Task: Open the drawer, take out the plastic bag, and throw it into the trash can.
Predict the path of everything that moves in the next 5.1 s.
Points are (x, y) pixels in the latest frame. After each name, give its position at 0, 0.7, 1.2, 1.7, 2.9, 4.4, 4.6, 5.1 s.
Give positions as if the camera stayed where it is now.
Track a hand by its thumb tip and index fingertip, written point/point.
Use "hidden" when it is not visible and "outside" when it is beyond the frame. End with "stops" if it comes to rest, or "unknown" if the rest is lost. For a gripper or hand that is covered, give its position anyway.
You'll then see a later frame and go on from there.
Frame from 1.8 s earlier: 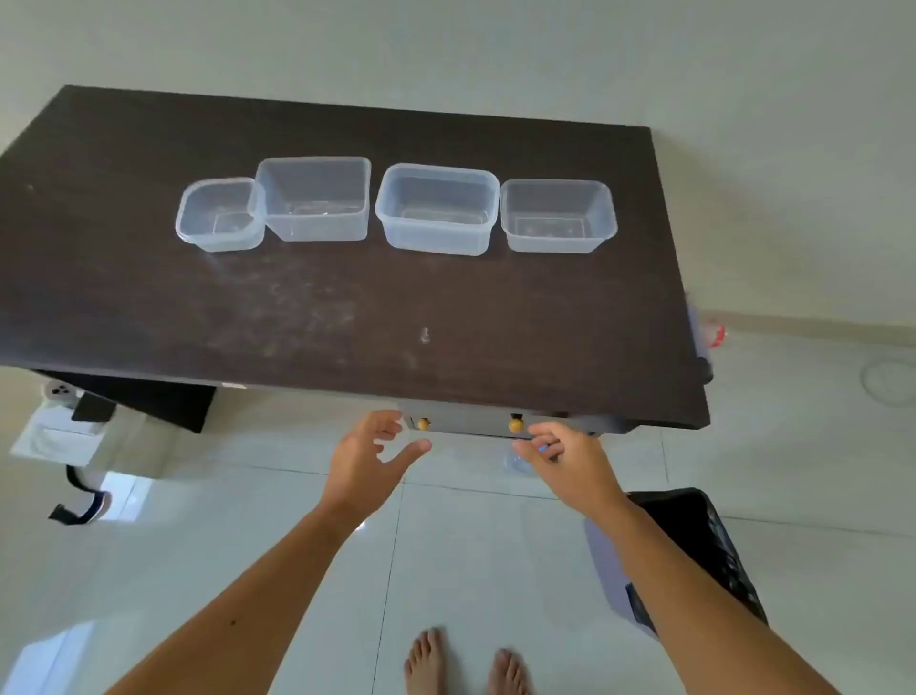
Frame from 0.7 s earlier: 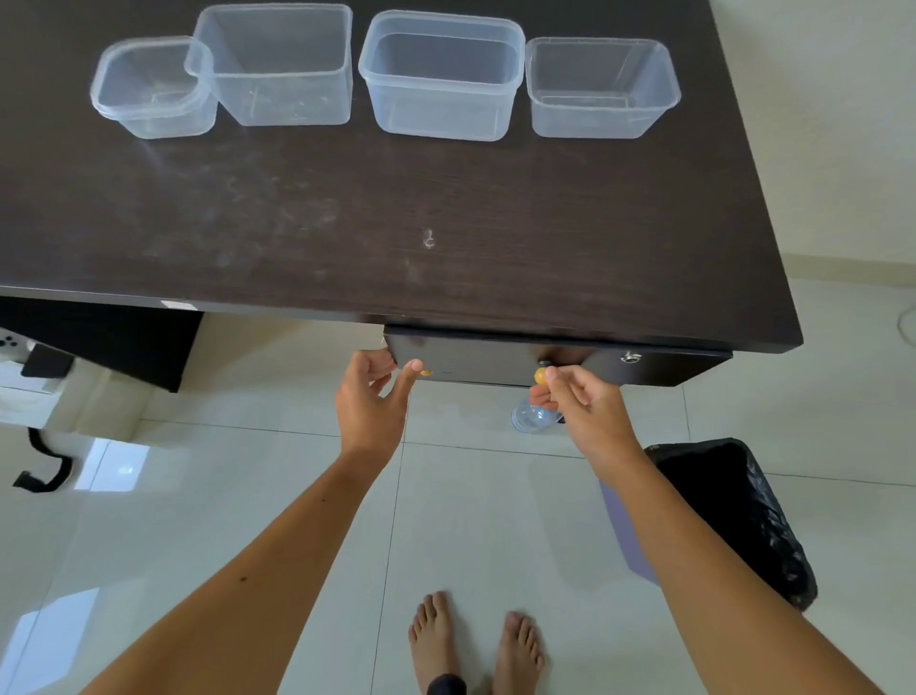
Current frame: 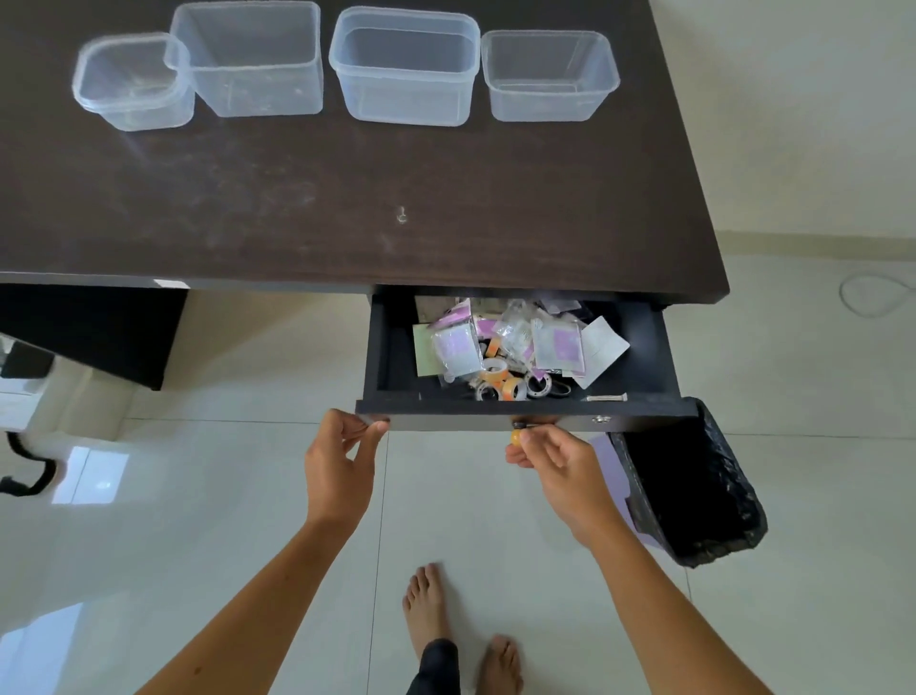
black desk drawer: (522, 358) (524, 406) stops
bunch of clear and purple plastic bags: (508, 338) (508, 338) (508, 338) (508, 338) (517, 393) (475, 390) (466, 386) (457, 399)
left hand: (381, 423)/(364, 436) (377, 507)/(360, 521) (370, 510)/(363, 508) (365, 467)/(343, 442) (459, 370)/(450, 359) (464, 372)/(468, 375) (457, 372)/(456, 369) (448, 389)/(425, 366)
right hand: (523, 435)/(515, 444) (531, 518)/(521, 525) (527, 519)/(519, 524) (568, 499)/(573, 482) (566, 371)/(570, 346) (526, 372)/(515, 365) (493, 354)/(489, 353) (465, 322)/(476, 337)

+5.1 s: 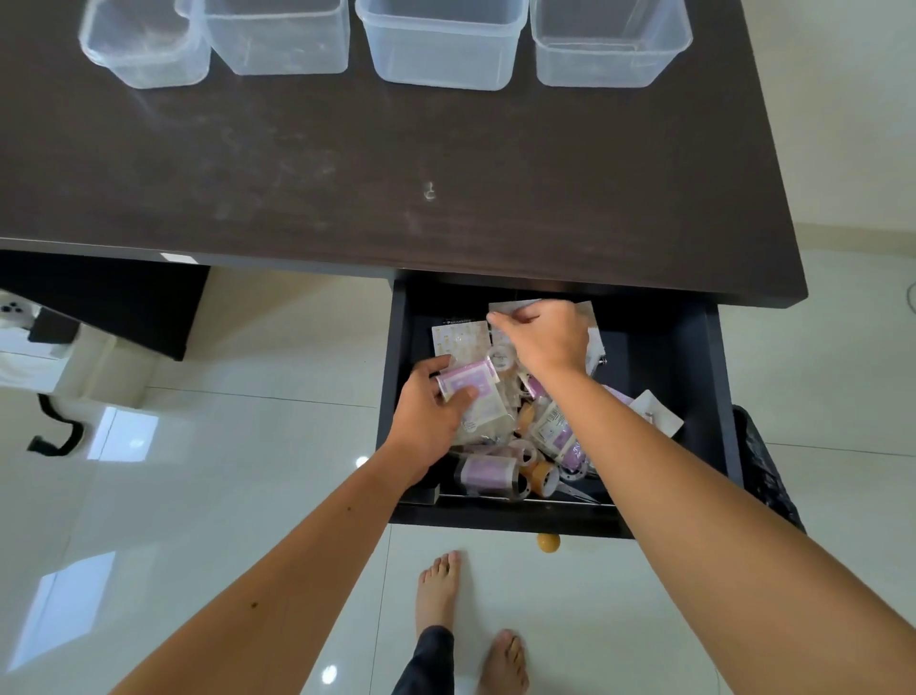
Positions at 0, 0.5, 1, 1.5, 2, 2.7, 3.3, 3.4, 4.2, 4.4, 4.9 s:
bunch of clear and purple plastic bags: (479, 393) (492, 374) (496, 385) (502, 382) (521, 368) (502, 361) (498, 361) (498, 358) (489, 344) (486, 344) (481, 342)
left hand: (472, 386)/(447, 359) (474, 371)/(467, 373) (492, 385)/(482, 376) (473, 386)/(468, 377) (499, 373)/(498, 374) (492, 369)/(458, 344) (485, 366)/(471, 346) (485, 365)/(469, 343) (470, 349)/(454, 327) (467, 350)/(446, 329) (458, 349)/(437, 332)
right hand: (494, 313)/(504, 331) (546, 331)/(551, 331) (556, 394)/(556, 387) (564, 382)/(581, 359) (561, 366)/(564, 344) (577, 429)/(585, 373) (595, 468)/(598, 458) (597, 458)/(606, 448) (606, 428)/(616, 424) (623, 449)/(624, 431) (642, 354)/(630, 339)

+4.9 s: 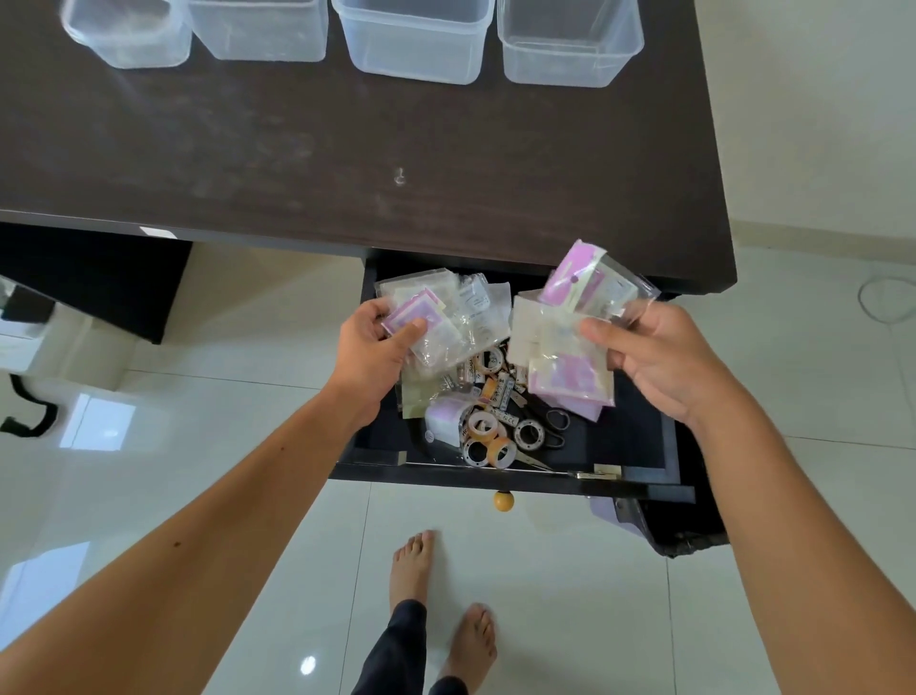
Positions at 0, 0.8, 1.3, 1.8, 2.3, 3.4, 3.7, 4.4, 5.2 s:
bunch of clear and purple plastic bags: (448, 321) (423, 318) (396, 318) (395, 316) (398, 332) (624, 362) (713, 393) (855, 503) (726, 470)
left hand: (423, 325)/(405, 309) (407, 326)/(401, 311) (385, 320)/(381, 306) (389, 320)/(386, 306) (394, 331)/(391, 319) (627, 342)/(604, 320) (715, 375)/(711, 358) (851, 455)/(837, 453) (706, 445)/(704, 453)
right hand: (584, 328)/(577, 316) (451, 301)/(467, 294) (471, 369)/(471, 376) (490, 411)/(503, 380) (477, 413)/(487, 406) (684, 364)/(680, 370) (770, 400)/(787, 387) (881, 519)/(888, 502) (766, 495)/(766, 491)

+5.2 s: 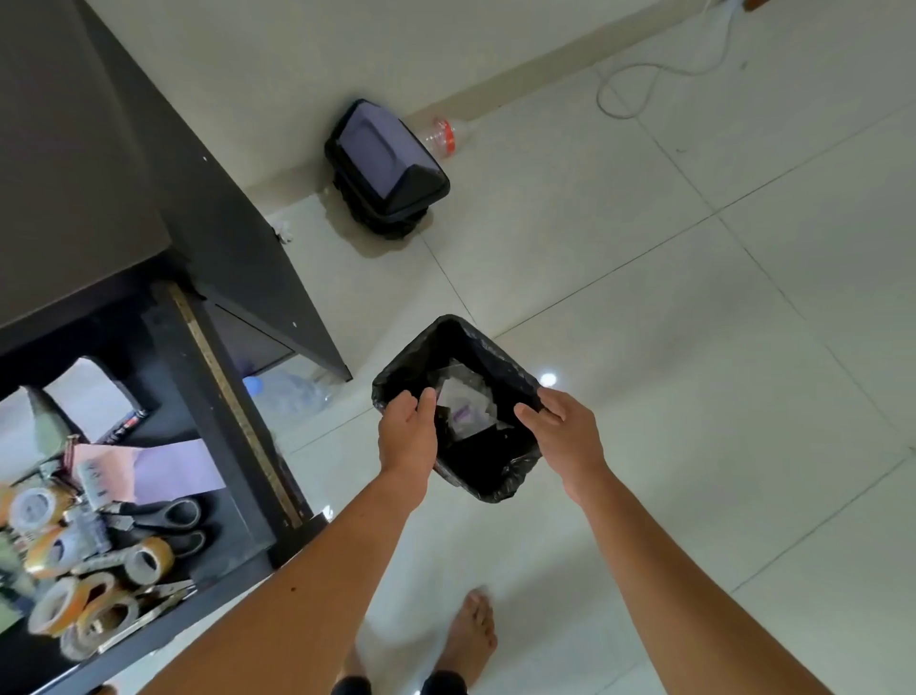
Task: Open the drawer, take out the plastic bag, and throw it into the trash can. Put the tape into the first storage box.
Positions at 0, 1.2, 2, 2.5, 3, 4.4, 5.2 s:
stack of yellowish tape rolls: (36, 523) (36, 523) (36, 523) (32, 556) (15, 562) outside outside
left hand: (431, 390)/(435, 400) outside outside outside outside outside outside
right hand: (513, 402)/(530, 388) (131, 431)/(160, 389) (43, 565)/outside outside outside outside outside

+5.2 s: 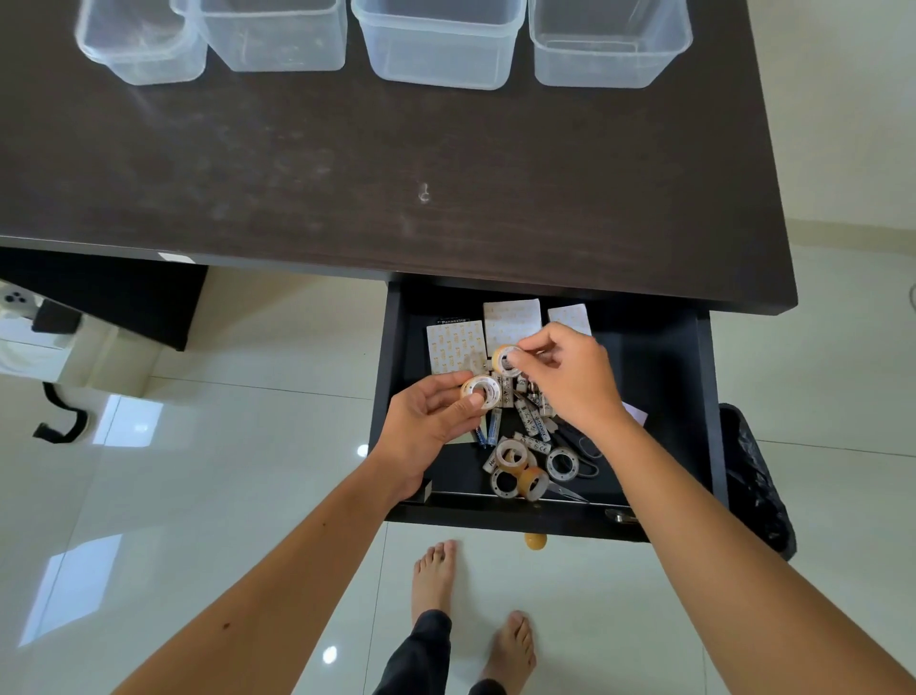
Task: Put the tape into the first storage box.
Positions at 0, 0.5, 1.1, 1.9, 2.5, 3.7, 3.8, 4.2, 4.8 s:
stack of yellowish tape rolls: (522, 471) (522, 471) (522, 471) (522, 471) (522, 471) (521, 475) (521, 473) (517, 469) (504, 478)
right hand: (512, 356)/(520, 352) (511, 378)/(519, 377) (506, 374)/(509, 372) (526, 418)/(529, 404) (512, 382)/(522, 377) (534, 491)/(525, 471) (532, 478)/(525, 463) (530, 463)/(509, 444) (500, 482)/(494, 462)

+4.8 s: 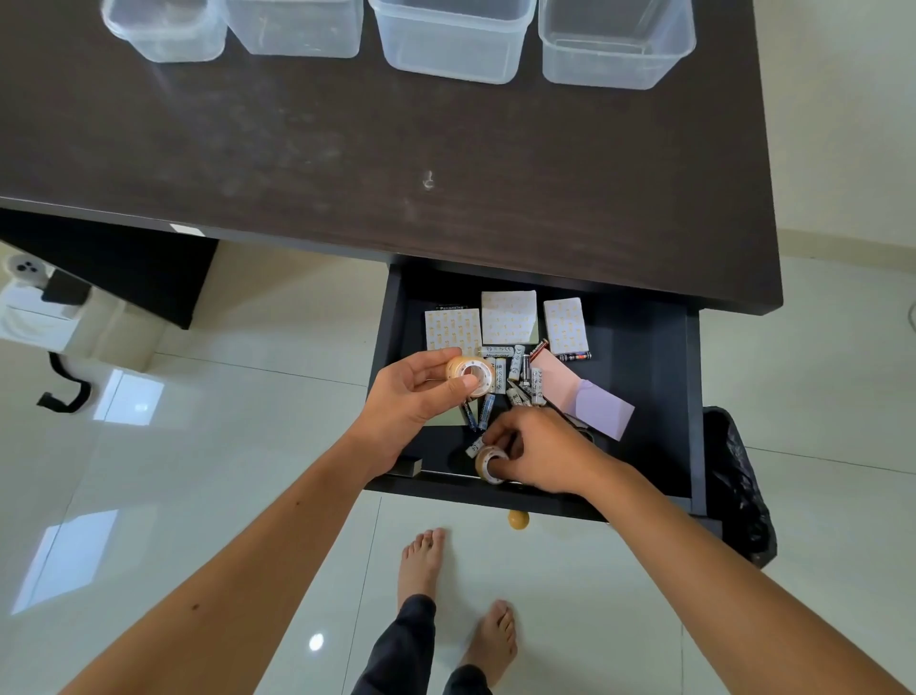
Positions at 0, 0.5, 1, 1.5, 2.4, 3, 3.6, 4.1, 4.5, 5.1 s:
stack of yellowish tape rolls: (469, 377) (470, 379) (470, 378) (476, 381) (498, 380) (492, 382) (487, 384) (484, 382) (467, 366) (362, 291)
stack of yellowish tape rolls: (492, 463) (496, 465) (494, 465) (507, 461) (572, 447) (561, 462) (556, 469) (557, 463) (560, 411) (449, 280)
left hand: (473, 385)/(461, 356) (477, 388)/(462, 359) (475, 390)/(462, 359) (481, 390)/(469, 362) (504, 388)/(493, 363) (497, 388)/(486, 362) (491, 390)/(481, 363) (488, 390)/(478, 364) (470, 373)/(461, 346) (355, 295)/(361, 277)
right hand: (488, 463)/(483, 444) (486, 460)/(488, 448) (485, 462)/(481, 442) (498, 459)/(491, 437) (577, 448)/(558, 419) (563, 459)/(552, 433) (554, 467)/(546, 446) (558, 462)/(541, 437) (566, 410)/(547, 381) (478, 285)/(458, 258)

